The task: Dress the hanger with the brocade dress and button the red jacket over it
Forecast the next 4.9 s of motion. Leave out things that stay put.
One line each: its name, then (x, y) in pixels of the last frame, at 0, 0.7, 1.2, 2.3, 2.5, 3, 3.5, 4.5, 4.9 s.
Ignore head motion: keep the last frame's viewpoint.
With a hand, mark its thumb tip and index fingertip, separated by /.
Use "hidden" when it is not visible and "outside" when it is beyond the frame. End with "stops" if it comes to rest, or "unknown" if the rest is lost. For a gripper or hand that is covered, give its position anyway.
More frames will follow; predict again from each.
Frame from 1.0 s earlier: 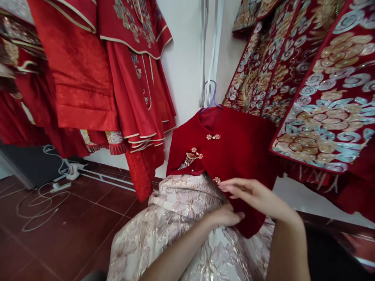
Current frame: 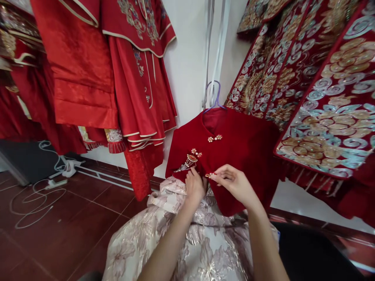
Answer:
left hand: (201, 177)/(195, 167) (197, 177)/(193, 173) (198, 178)/(196, 173) (198, 177)/(197, 175) (198, 176)/(194, 173) (200, 178)/(199, 175) (201, 179)/(202, 177) (202, 177)/(199, 171) (202, 177)/(200, 175)
right hand: (212, 177)/(215, 176) (201, 174)/(203, 173) (201, 173)/(201, 172) (202, 175)/(203, 174) (205, 177)/(209, 174) (211, 174)/(211, 175) (206, 177)/(204, 175) (207, 174)/(207, 171) (228, 164)/(229, 162)

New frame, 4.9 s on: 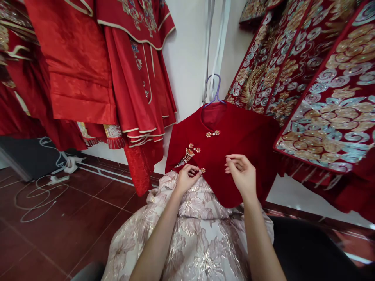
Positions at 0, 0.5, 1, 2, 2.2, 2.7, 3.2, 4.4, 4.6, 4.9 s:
red velvet jacket: (224, 148) (224, 148) (226, 149) (227, 150) (228, 149) (235, 149) (238, 147) (229, 120) (231, 119) (223, 127)
left hand: (201, 172)/(199, 171) (201, 170)/(199, 170) (194, 149)/(195, 149) (194, 147)/(195, 148) (196, 146)/(198, 148) (215, 134)/(215, 130) (217, 135)/(217, 134) (202, 128)/(190, 119) (200, 125)/(191, 117) (192, 123)/(187, 122)
right hand: (227, 159)/(228, 158) (218, 162)/(219, 161) (225, 163)/(225, 162) (224, 165)/(223, 164) (224, 165)/(223, 164) (226, 165)/(225, 165) (228, 166)/(227, 165) unknown

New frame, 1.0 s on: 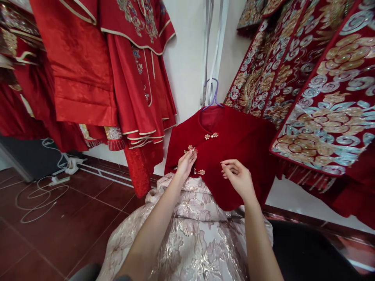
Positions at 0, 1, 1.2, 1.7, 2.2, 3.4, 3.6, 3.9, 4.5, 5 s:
red velvet jacket: (221, 151) (223, 152) (223, 152) (227, 152) (229, 150) (223, 124) (223, 123) (216, 131) (175, 158) (175, 158)
pale pink brocade dress: (190, 234) (190, 234) (190, 234) (190, 234) (190, 234) (190, 234) (190, 234) (190, 234) (200, 205) (203, 205)
left hand: (192, 151)/(193, 151) (193, 149)/(193, 150) (195, 148)/(196, 151) (213, 137)/(213, 133) (215, 138)/(215, 137) (200, 131)/(189, 122) (198, 128)/(190, 120) (191, 126)/(186, 125) (186, 125)/(183, 127) (181, 121)/(175, 123)

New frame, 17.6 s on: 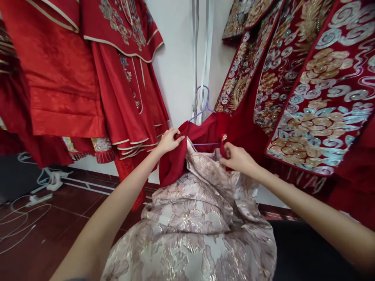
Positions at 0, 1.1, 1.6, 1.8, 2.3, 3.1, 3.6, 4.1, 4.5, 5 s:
red velvet jacket: (220, 137) (221, 141) (216, 161) (222, 153) (220, 149) (209, 136) (214, 150) (208, 161) stops
right hand: (223, 158)/(225, 153) (253, 212)/(247, 210) (215, 234)/(217, 232) (249, 224)/(247, 221) (222, 167)/(218, 146) (218, 149)/(215, 143) (208, 142)/(205, 140) (206, 142)/(204, 139) (209, 144)/(206, 141) (208, 144)/(206, 140)

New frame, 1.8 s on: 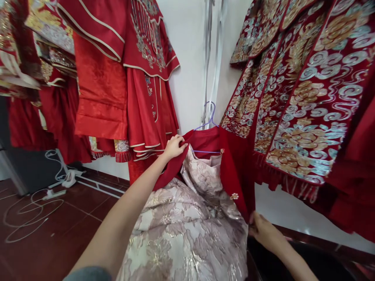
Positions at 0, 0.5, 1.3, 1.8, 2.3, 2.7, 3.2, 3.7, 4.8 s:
red velvet jacket: (226, 160) (224, 156) (214, 144) (219, 158) (213, 167) (214, 169) (213, 168) (212, 167) (203, 154)
left hand: (187, 145)/(184, 146) (184, 149)/(185, 146) (175, 124)/(174, 119) (198, 147)/(198, 146) (206, 153)/(205, 151) (205, 152)/(206, 147) (205, 149)/(206, 146) stops
right hand: (251, 232)/(249, 228) (225, 172)/(222, 153) (222, 157)/(220, 151) (214, 150)/(211, 148) (211, 149)/(210, 147) (214, 151)/(211, 148) (214, 151)/(212, 148) (212, 151)/(209, 149) (211, 146)/(210, 144)

